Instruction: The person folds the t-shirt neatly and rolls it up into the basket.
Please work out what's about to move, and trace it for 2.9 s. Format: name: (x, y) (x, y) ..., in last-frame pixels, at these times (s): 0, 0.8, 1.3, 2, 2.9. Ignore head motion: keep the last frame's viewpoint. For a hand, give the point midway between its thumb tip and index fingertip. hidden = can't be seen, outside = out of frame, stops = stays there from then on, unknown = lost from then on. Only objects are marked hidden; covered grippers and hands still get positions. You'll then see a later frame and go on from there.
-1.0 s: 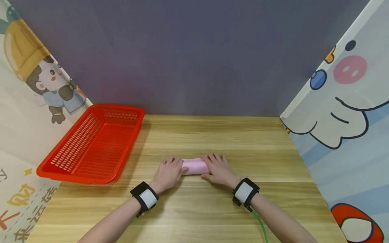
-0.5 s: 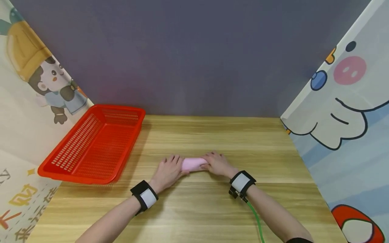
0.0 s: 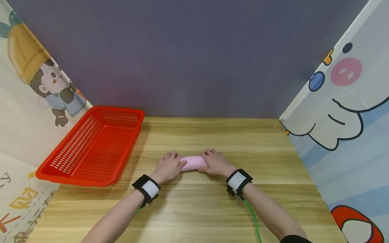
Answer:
left hand: (184, 162) (187, 165) (190, 175) (186, 167) unknown
right hand: (200, 164) (201, 161) (206, 167) (194, 140) unknown

